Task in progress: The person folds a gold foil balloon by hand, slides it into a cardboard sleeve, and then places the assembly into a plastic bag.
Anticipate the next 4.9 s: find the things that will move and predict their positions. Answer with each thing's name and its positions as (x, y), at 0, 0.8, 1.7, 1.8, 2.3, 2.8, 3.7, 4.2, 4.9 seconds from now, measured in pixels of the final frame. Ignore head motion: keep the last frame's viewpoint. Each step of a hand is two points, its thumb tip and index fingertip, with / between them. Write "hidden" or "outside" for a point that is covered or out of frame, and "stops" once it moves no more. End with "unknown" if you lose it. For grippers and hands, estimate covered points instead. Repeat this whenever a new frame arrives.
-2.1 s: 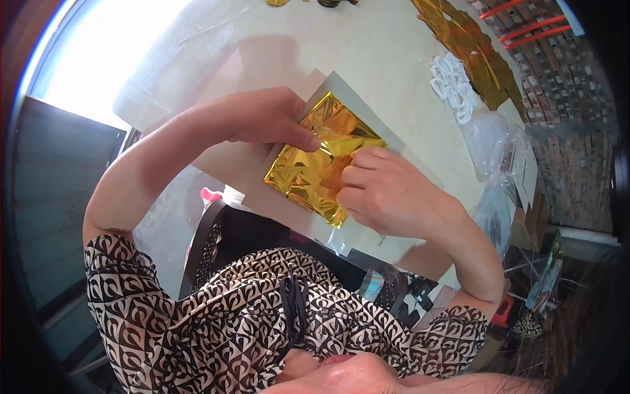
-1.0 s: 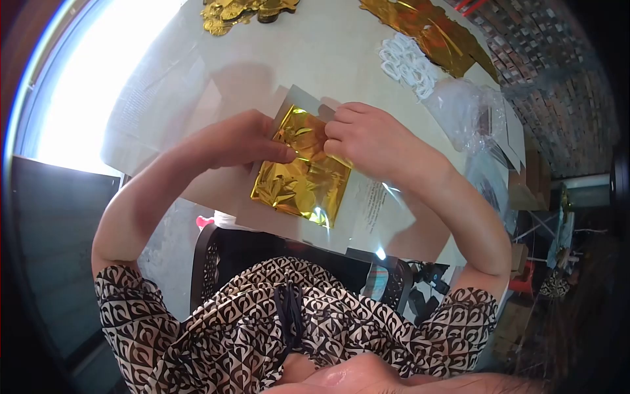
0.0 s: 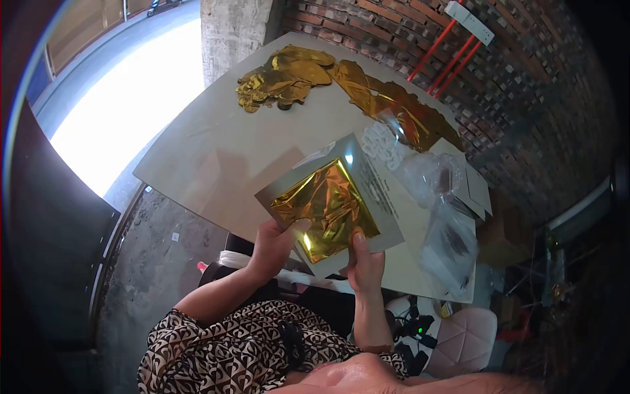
folded gold foil balloon: (325, 209) (338, 218) (295, 264) (295, 262) (298, 254) (312, 250) (325, 247) (327, 247) (333, 237)
grey cardboard sheet: (329, 205) (340, 216) (297, 265) (299, 262) (301, 253) (313, 249) (326, 246) (327, 246) (333, 235)
clear plastic bag with warning text: (337, 202) (345, 212) (301, 254) (298, 249) (303, 241) (321, 238) (330, 233) (333, 235) (337, 234)
left hand: (305, 222)/(310, 217) (314, 234)/(319, 229) (279, 277)/(285, 276) (279, 274)/(286, 272) (284, 268)/(292, 270) (300, 278)/(303, 288) (315, 274)/(321, 272) (315, 275)/(319, 270) (316, 277)/(323, 282)
right hand: (357, 236)/(360, 215) (355, 254)/(363, 235) (332, 287)/(325, 279) (345, 292)/(333, 291) (300, 305)/(299, 294) (326, 291)/(323, 289) (341, 291)/(340, 287) (321, 288)/(323, 282) (328, 281)/(324, 271)

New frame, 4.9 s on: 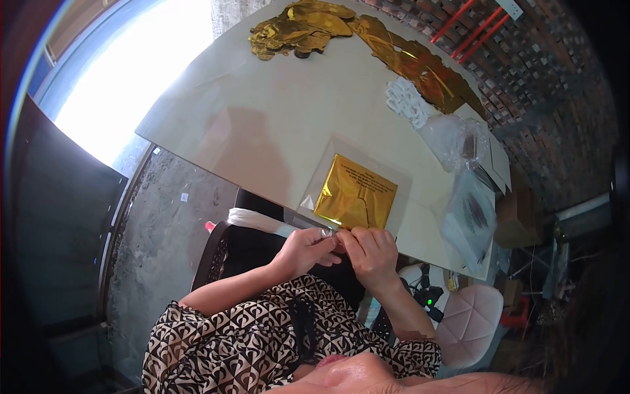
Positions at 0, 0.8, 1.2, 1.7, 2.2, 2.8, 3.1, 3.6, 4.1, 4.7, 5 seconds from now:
folded gold foil balloon: (355, 194) (357, 195) (357, 194) (360, 193) (364, 190) (369, 182) stops
grey cardboard sheet: (355, 192) (359, 193) (357, 191) (361, 190) (366, 188) (371, 180) stops
clear plastic bag with warning text: (355, 192) (358, 195) (357, 194) (360, 194) (366, 191) (370, 183) (374, 183) (370, 182) stops
left hand: (334, 238)/(340, 244) (354, 243)/(358, 250) (354, 246)/(358, 253) (310, 229)/(316, 212) (315, 217)/(316, 205) (349, 218)/(369, 198) (350, 220)/(370, 199) (352, 217)/(368, 195) (350, 211)/(360, 201) (347, 209)/(359, 200) (346, 210)/(354, 202)
right hand: (348, 244)/(344, 232) (369, 243)/(377, 242) (372, 240)/(380, 241) (380, 238)/(385, 231) (387, 241)/(386, 228) (410, 223)/(409, 214) (472, 147)/(472, 144) (470, 138)/(469, 143) (381, 256)/(387, 252) (378, 245)/(385, 243) (394, 231)/(402, 229)

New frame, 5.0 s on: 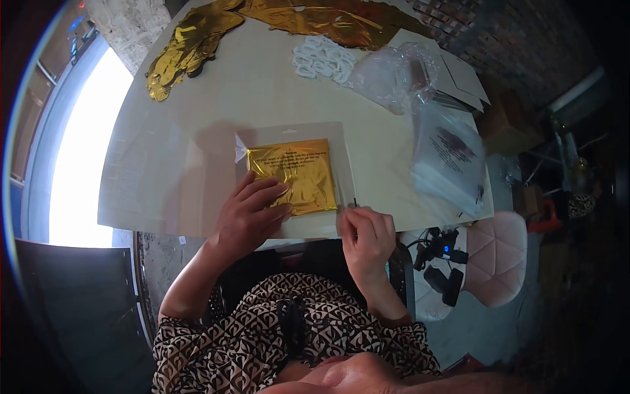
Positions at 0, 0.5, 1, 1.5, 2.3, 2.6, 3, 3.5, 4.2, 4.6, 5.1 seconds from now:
left hand: (282, 217)/(286, 207) (282, 216)/(284, 204) (322, 199)/(338, 176) unknown
right hand: (347, 217)/(351, 214) (347, 210)/(350, 205) (363, 224)/(361, 215) (346, 227)/(346, 220) (350, 229)/(347, 223) (345, 239)/(345, 237) (347, 231)/(346, 218) (332, 305)/(334, 300) (476, 340)/(476, 343) (372, 249)/(379, 220) (346, 239)/(348, 223)

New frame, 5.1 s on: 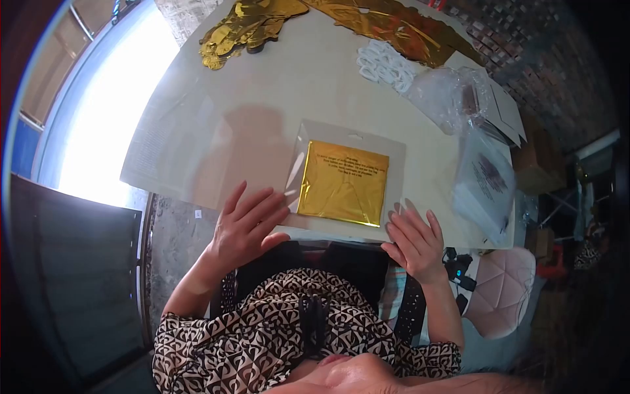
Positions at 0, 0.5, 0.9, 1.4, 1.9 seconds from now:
folded gold foil balloon: (344, 184) (344, 190) (348, 187) (336, 214) (346, 223)
grey cardboard sheet: (345, 180) (345, 185) (349, 182) (339, 208) (349, 215)
clear plastic bag with warning text: (345, 180) (345, 185) (349, 182) (339, 208) (349, 215)
left hand: (282, 235)/(284, 210) (287, 219)/(284, 216) (320, 237)/(320, 216) (321, 256)/(335, 240) (297, 271)/(289, 249)
right hand: (384, 244)/(391, 229) (395, 228)/(402, 235) (393, 222)/(405, 231) (382, 268)/(374, 248) (369, 262)/(365, 254)

